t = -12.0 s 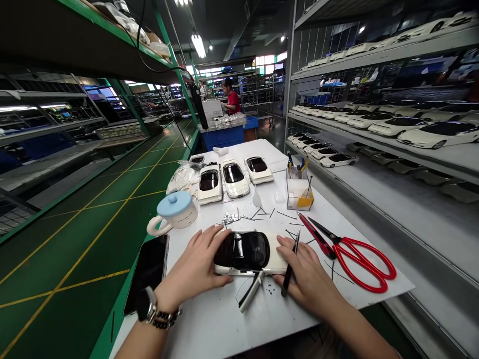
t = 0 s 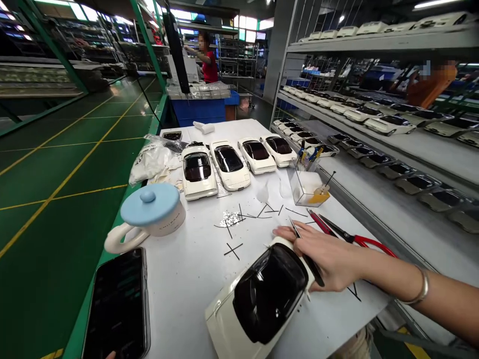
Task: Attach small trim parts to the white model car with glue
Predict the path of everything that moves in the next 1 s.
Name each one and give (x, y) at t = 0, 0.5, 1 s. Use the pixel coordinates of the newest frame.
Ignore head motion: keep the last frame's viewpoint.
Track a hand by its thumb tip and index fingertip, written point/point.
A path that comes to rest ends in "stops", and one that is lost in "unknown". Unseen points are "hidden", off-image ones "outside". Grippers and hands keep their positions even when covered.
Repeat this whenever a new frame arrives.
metal tweezers: (307, 254) (331, 280) (331, 290)
black smartphone: (117, 305) (117, 305) (117, 319)
right hand: (311, 294)/(301, 266) (303, 298)/(318, 285) (307, 293)/(321, 292)

